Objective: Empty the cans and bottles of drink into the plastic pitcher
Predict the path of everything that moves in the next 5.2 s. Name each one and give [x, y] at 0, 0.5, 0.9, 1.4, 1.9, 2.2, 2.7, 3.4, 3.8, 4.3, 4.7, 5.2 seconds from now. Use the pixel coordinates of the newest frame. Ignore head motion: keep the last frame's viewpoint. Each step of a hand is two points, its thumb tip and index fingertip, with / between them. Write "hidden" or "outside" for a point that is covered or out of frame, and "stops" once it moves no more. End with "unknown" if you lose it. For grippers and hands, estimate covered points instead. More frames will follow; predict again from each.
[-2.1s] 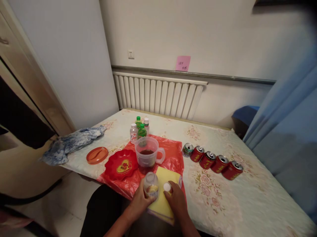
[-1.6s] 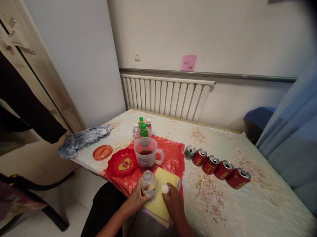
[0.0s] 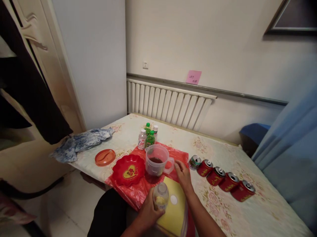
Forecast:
clear plastic pitcher: [157, 162] [154, 160] [176, 156] [206, 187] [214, 196] [210, 198] [208, 193] [206, 192] [205, 192] [204, 191] stops
clear bottle with yellow label: [160, 197] [161, 197] [161, 197] [165, 190] [168, 191] stops
left hand: [163, 211]/[160, 188] [161, 213]/[160, 188] [162, 213]/[160, 188] [166, 204]/[162, 183] [168, 203]/[167, 182] stops
right hand: [175, 164]/[174, 162] [167, 154]/[169, 161] [192, 146]/[196, 154] [225, 174]/[230, 184] [228, 181]/[233, 190] [221, 181]/[226, 189] [214, 178]/[224, 185] [209, 175]/[220, 182] stops

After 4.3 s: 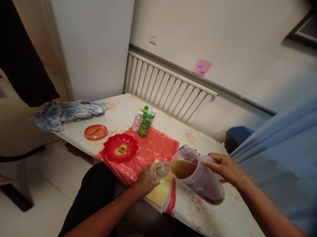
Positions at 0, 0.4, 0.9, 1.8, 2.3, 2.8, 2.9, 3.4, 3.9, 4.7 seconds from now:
clear plastic pitcher: [197, 174] [196, 175] [194, 175] [169, 143] [153, 142] [150, 144] stops
clear bottle with yellow label: [160, 170] [160, 171] [160, 171] [158, 172] [157, 172] [157, 172] [157, 172] [156, 171] stops
right hand: [202, 161]/[211, 168] [202, 161]/[212, 168] [202, 162]/[211, 169] [187, 139]/[187, 147] [170, 139]/[169, 145] [167, 142]/[166, 149] [167, 143]/[166, 149] [169, 146]/[165, 147] [179, 167]/[176, 168] [171, 181]/[172, 177]

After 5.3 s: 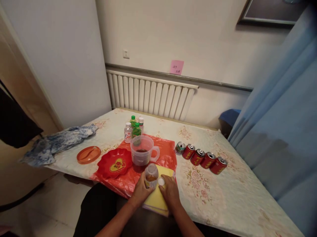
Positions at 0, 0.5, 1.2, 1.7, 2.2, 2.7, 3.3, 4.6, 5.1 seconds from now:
clear bottle with yellow label: [151, 177] [153, 176] [155, 175] [154, 175] [154, 176] [155, 175] [157, 173] [201, 176] [228, 175]
white bottle cap: [161, 182] [165, 172] [161, 166] [156, 168] [157, 167] [157, 167] [162, 163] [210, 166] [239, 167]
left hand: [152, 187]/[149, 173] [153, 188]/[151, 172] [154, 187]/[152, 171] [154, 187]/[153, 171] [154, 187]/[153, 172] [154, 186]/[152, 171] [157, 186]/[155, 171] [162, 180]/[161, 174] [160, 180]/[160, 176]
right hand: [163, 187]/[160, 176] [166, 177]/[163, 165] [164, 170]/[158, 163] [160, 169]/[151, 164] [159, 169]/[151, 166] [158, 170]/[151, 163] [162, 177]/[161, 157] [201, 181]/[202, 170] [226, 176]/[231, 173]

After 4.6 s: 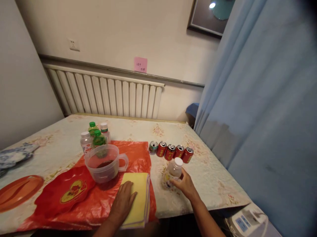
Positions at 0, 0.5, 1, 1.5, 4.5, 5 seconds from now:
clear bottle with yellow label: [172, 174] [194, 163] [196, 160] [195, 160] [190, 165] [190, 165]
white bottle cap: [178, 161] [201, 154] [201, 152] [200, 151] [199, 154] [199, 154]
green plastic bottle: [100, 141] [100, 141] [100, 141] [100, 141] [111, 139] [143, 150]
green bottle cap: [97, 132] [97, 132] [97, 132] [97, 132] [112, 128] [145, 138]
right hand: [172, 180]/[173, 168] [193, 165]/[197, 161] [194, 162]/[198, 159] [193, 162]/[197, 159] [114, 130]/[111, 129] [147, 140]/[143, 140]

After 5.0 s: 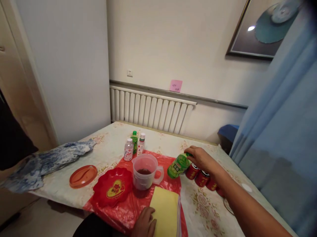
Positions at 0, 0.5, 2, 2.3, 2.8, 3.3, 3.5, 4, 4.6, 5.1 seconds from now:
clear plastic pitcher: [145, 173] [145, 173] [145, 173] [145, 173] [145, 173] [145, 173] [145, 174] [147, 167] [181, 187] [193, 205]
green plastic bottle: [179, 166] [174, 216] outside outside outside outside outside outside [146, 226] [151, 225]
green bottle cap: [188, 155] [184, 200] [163, 207] [162, 209] stops
left hand: [154, 221]/[156, 214] outside/[169, 197] outside/[150, 216] outside/[146, 216] outside/[145, 215] outside/[143, 214] outside/[142, 212] outside/[141, 214] outside/[146, 212] outside/[151, 213]
right hand: [187, 156]/[183, 156] [185, 205]/[182, 207] [162, 202]/[161, 203] [162, 204]/[160, 204] [168, 173]/[167, 169] [161, 167]/[158, 175] [160, 167]/[161, 176] [164, 159]/[166, 168] [197, 166]/[202, 180] [205, 182]/[215, 195]

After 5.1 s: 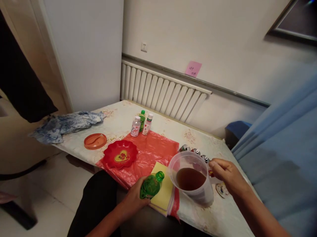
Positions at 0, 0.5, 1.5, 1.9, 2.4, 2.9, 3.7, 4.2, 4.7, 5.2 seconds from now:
green plastic bottle: [151, 186] [151, 187] [154, 188] [154, 189] [154, 190] stops
left hand: [147, 201]/[151, 178] [148, 200]/[152, 179] [150, 202]/[153, 180] [150, 202]/[154, 181] [152, 203]/[154, 182] [152, 203]/[154, 182] stops

